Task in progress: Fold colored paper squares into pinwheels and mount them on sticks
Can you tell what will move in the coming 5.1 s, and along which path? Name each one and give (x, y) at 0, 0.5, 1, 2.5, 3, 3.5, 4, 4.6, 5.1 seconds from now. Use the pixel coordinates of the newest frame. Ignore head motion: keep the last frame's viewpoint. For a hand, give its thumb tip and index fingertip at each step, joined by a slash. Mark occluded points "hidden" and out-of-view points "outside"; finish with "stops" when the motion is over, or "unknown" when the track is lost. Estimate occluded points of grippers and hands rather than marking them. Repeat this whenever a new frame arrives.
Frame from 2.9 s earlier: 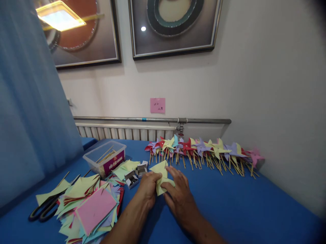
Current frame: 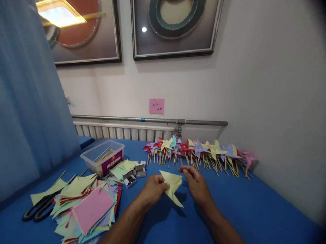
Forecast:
pale yellow paper pinwheel: (172, 185) (170, 191) (170, 194) (167, 195) (168, 193) (169, 192) (169, 191) (169, 186) (169, 183)
left hand: (171, 185)/(167, 188) (168, 192)/(167, 193) (167, 197)/(166, 195) (165, 192)/(167, 191) (167, 190)/(166, 189) (168, 190)/(167, 190) (168, 188)/(168, 188) (168, 183)/(164, 184) (168, 182)/(165, 183)
right hand: (182, 169)/(179, 169) (175, 180)/(176, 185) (172, 187)/(174, 190) (169, 185)/(167, 189) (170, 184)/(169, 186) (170, 183)/(169, 182) (171, 183)/(169, 181) (174, 173)/(175, 171) (166, 181)/(167, 180)

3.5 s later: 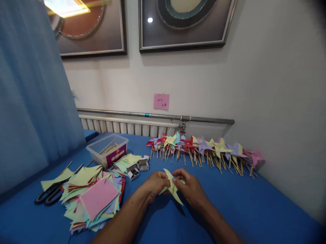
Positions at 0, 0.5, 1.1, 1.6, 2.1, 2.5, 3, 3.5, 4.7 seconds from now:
pale yellow paper pinwheel: (172, 186) (172, 185) (172, 181) (173, 178) stops
left hand: (172, 184)/(170, 184) (172, 182)/(171, 182) (171, 177)/(167, 178) (172, 176)/(168, 177) (171, 176)/(166, 177) (171, 177)/(166, 177) (171, 174)/(168, 174) (169, 172)/(166, 174) (139, 168)/(137, 168)
right hand: (174, 178)/(172, 176) (174, 178)/(173, 175) (178, 168)/(179, 166) (170, 176)/(170, 174) stops

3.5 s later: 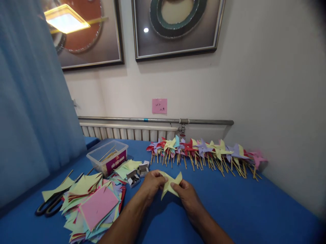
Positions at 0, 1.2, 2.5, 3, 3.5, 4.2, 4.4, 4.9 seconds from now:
pale yellow paper pinwheel: (171, 184) (171, 183) (170, 183) (171, 183) (171, 183) (172, 181) (173, 181) (175, 179)
small metal pin: hidden hidden hidden hidden hidden hidden (149, 171) (164, 181)
left hand: (168, 178)/(165, 180) (139, 174)/(137, 174) (136, 177)/(137, 178) (135, 176)/(137, 179) (135, 177)/(137, 179) (136, 169)/(137, 171) (148, 171)/(147, 174) (165, 182)/(164, 182)
right hand: (169, 181)/(168, 181) (170, 181)/(168, 181) (169, 182)/(168, 181) (169, 181)/(167, 180) (170, 181)/(167, 179) (171, 180)/(169, 179) (171, 179)/(170, 178) (175, 177)/(176, 179)

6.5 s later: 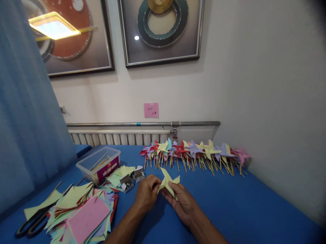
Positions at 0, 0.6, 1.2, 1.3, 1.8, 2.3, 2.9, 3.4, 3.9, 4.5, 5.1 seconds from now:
left hand: (158, 183)/(161, 188) (151, 174)/(152, 177) (161, 184)/(164, 187) (161, 184)/(164, 187) (160, 184)/(163, 187) (159, 183)/(162, 185) (164, 182)/(163, 184) (164, 183)/(161, 185) (166, 184)/(162, 185) (165, 184)/(161, 187) (163, 183)/(160, 186)
right hand: (167, 180)/(169, 181) (167, 179)/(169, 180) (163, 181)/(163, 179) (163, 180)/(163, 179) (163, 181)/(162, 180) (162, 182)/(161, 177) (162, 180)/(162, 178) stops

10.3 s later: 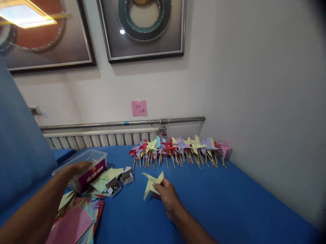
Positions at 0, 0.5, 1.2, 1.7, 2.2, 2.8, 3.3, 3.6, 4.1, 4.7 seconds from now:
pale yellow paper pinwheel: (153, 183) (153, 183) (157, 179) (156, 180) (158, 177) (159, 178) stops
thin wooden stick: hidden (83, 147) (143, 172) (146, 177) (148, 182) (149, 187) stops
left hand: (92, 166)/(91, 169) (87, 158)/(86, 160) (139, 178)/(141, 183) (142, 180)/(143, 187) (144, 184)/(145, 191) (147, 188)/(148, 194) stops
right hand: (152, 182)/(151, 178) (152, 183)/(152, 179) (155, 178)/(157, 176) (155, 179)/(156, 177) (155, 177)/(159, 176) (156, 177)/(159, 176) (157, 177)/(160, 176) stops

